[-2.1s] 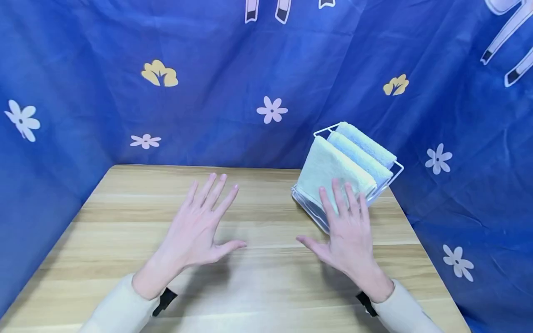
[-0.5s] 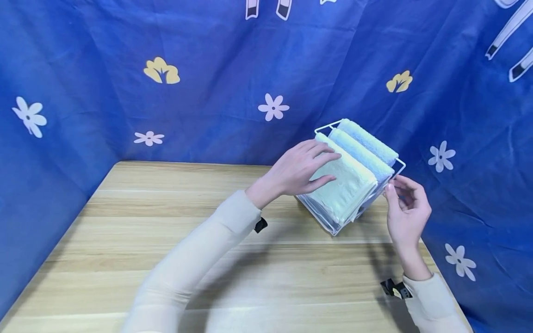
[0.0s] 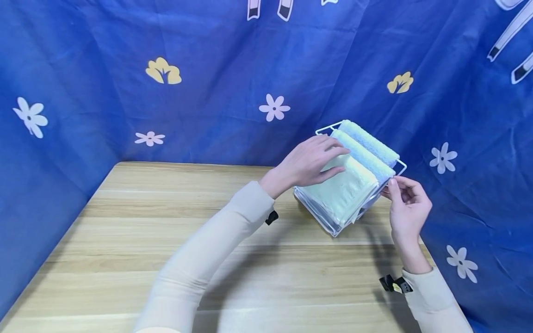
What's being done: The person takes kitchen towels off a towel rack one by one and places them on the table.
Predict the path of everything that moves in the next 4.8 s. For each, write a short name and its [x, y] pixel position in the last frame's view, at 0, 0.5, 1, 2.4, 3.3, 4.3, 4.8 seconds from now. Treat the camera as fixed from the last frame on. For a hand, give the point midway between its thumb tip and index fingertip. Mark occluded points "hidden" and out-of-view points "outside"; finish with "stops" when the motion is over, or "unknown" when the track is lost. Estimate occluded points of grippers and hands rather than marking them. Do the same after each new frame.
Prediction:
light green towel: [341, 188] [341, 188] [341, 183] [336, 173] [325, 170] [301, 158] [261, 175]
left hand: [334, 160] [337, 159] [335, 159] [320, 147] [304, 142] [272, 137] [250, 144]

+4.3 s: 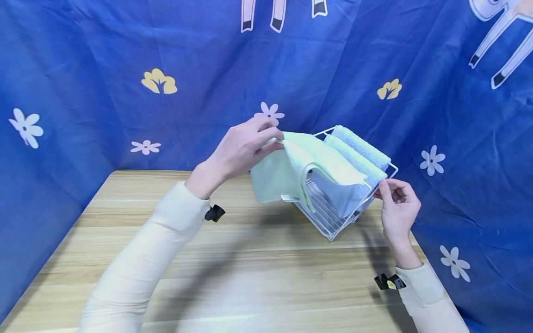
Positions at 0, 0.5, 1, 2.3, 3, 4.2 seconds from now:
light green towel: [297, 165] [257, 182] [223, 187] [142, 216] [98, 232] [136, 218]
left hand: [268, 144] [246, 151] [207, 159] [120, 194] [80, 212] [125, 196]

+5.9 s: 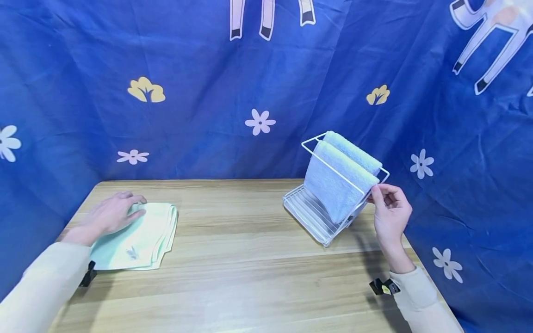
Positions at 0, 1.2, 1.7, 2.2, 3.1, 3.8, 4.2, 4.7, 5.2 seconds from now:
left hand: [130, 208] [222, 190] [264, 186] [308, 178] [345, 164] [341, 168] [337, 164] [336, 162] [332, 156]

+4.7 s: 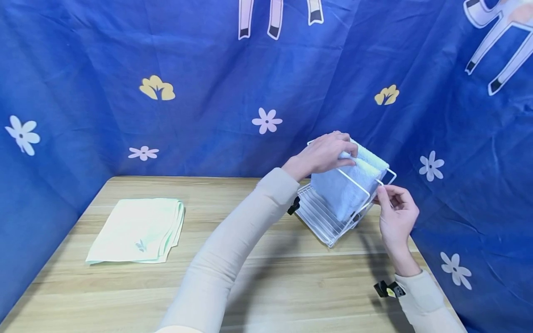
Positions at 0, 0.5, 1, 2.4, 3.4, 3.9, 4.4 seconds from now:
light blue towel: [343, 183] [345, 177] [342, 169] [341, 151] [328, 139] [320, 134] [302, 133]
left hand: [341, 162] [338, 155] [334, 147] [318, 120] [297, 109] [284, 110] [268, 108]

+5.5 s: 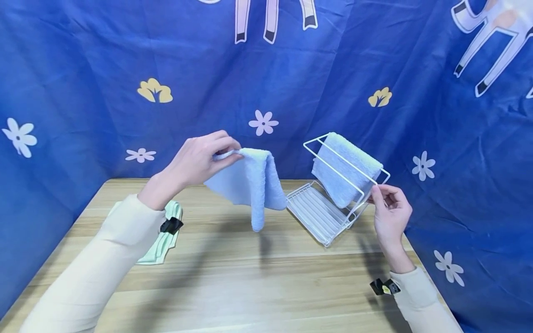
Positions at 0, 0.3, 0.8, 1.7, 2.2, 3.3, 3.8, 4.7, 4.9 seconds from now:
light blue towel: [250, 180] [236, 189] [216, 207] [202, 232] [190, 247] [202, 235] [205, 233] [214, 233] [214, 233]
left hand: [225, 155] [213, 166] [197, 188] [180, 214] [176, 228] [198, 207] [203, 205] [209, 207] [209, 207]

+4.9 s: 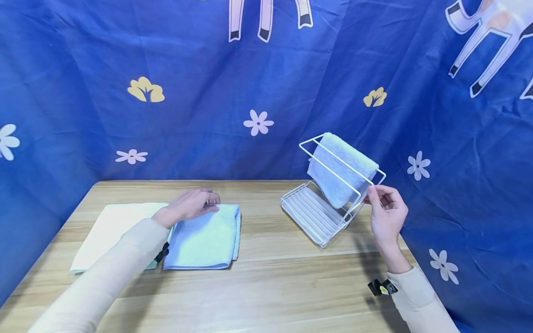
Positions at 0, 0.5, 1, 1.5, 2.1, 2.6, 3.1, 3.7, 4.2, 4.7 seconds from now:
light blue towel: [341, 169] [341, 169] [341, 169] [341, 169] [341, 169] [341, 169] [341, 169] [347, 175] [349, 174] [353, 169]
left hand: [204, 209] [220, 199] [256, 184] [290, 170] [333, 159] [349, 159] [349, 156] [346, 156] [345, 155] [343, 146]

